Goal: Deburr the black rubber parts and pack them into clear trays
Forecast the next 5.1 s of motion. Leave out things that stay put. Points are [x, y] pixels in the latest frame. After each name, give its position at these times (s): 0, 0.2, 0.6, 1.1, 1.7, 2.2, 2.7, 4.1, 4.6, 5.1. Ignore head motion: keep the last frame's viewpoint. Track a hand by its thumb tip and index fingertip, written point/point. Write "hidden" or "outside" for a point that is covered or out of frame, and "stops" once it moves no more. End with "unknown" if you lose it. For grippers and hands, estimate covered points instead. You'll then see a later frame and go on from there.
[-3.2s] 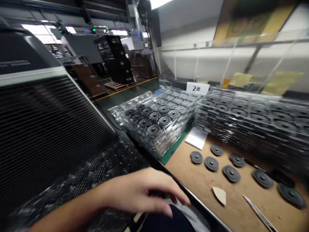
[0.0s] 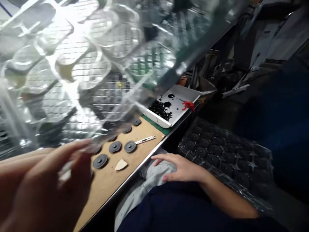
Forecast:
clear plastic tray: hidden [175, 66] [214, 96] [196, 98] [182, 98] [229, 151] [223, 156] [189, 146] stops
black rubber part: hidden hidden [152, 62] [152, 62] [152, 62] [152, 62] [152, 62] [150, 66] [147, 60] [129, 189]
right hand: [163, 185]/[153, 158] [206, 178]/[184, 133] [228, 136]/[229, 118] [224, 127]/[213, 119] [200, 115]/[202, 107] [236, 141]/[233, 140] [220, 146]/[219, 143] [133, 64]/[149, 59] [127, 59]/[137, 47] [121, 191]/[95, 178]

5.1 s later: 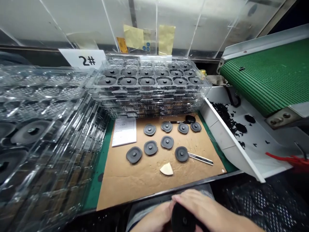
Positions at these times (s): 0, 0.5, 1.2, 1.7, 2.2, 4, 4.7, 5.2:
black rubber part: [184, 219] [119, 205] [144, 216] [169, 213] [166, 197] [156, 225] [165, 213] [157, 208]
cream wedge-shaped sponge: [167, 169] [165, 178] [130, 200] [182, 212] [167, 220] [151, 199] [166, 194] [165, 185]
left hand: [177, 203]/[190, 209] [104, 222]/[113, 192] [145, 222]/[147, 189] [174, 228]/[167, 187] [170, 210]/[167, 184] outside/[160, 203] [161, 218]/[166, 196] [158, 220]/[159, 189]
right hand: outside/[176, 201] [166, 180]/[165, 172] [148, 221]/[134, 213] [186, 220]/[173, 212] [178, 213]/[161, 208] [161, 205]/[150, 207] [170, 204]/[159, 201] [164, 192]/[155, 187]

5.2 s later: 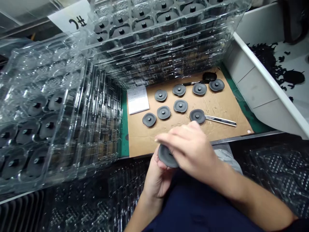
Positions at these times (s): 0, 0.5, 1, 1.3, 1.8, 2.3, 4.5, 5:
black rubber part: [167, 156] [161, 153] [158, 153] [156, 154] [163, 145] [180, 152] [279, 162] [279, 162]
black rubber part: hidden hidden hidden hidden hidden hidden [292, 65] [293, 51]
cream wedge-shaped sponge: [175, 139] [177, 134] [174, 137] [173, 139] [172, 132] stops
left hand: [165, 163]/[169, 143] [144, 167]/[152, 142] unknown
right hand: [171, 143]/[162, 140] [174, 140]/[168, 134] [141, 172]/[126, 166] [170, 140]/[163, 137] [191, 142]/[182, 141] [195, 152]/[189, 143] [286, 68]/[285, 63] [283, 53]/[291, 46]

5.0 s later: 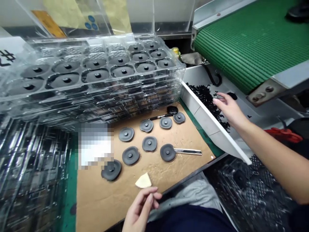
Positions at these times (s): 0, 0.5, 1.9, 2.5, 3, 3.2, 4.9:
black rubber part: [220, 99] [161, 199] outside outside outside outside outside
cream wedge-shaped sponge: [143, 181] [143, 181] outside [159, 224] [158, 191] [157, 184] outside
left hand: [155, 193]/[158, 189] [150, 208]/[152, 183] outside/[123, 214] outside/[147, 210] outside/[148, 217] outside/[135, 225] outside/[138, 222]
right hand: [215, 100]/[218, 95] [167, 181]/[152, 198] outside outside outside [158, 192]/[148, 187] outside

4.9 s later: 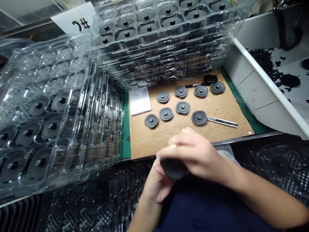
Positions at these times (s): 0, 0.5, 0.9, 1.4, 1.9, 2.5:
black rubber part: [174, 166] [163, 165] [162, 163] [161, 161] [166, 144] [157, 156]
cream wedge-shaped sponge: [170, 147] [176, 134] [179, 136] [182, 137] [152, 156] [174, 133]
left hand: [165, 162]/[174, 145] [148, 169]/[168, 147] unknown
right hand: [178, 150]/[164, 152] [178, 138]/[171, 134] [151, 171]/[140, 168] [183, 139]/[176, 134] [170, 163]/[156, 156] [176, 132]/[171, 129]

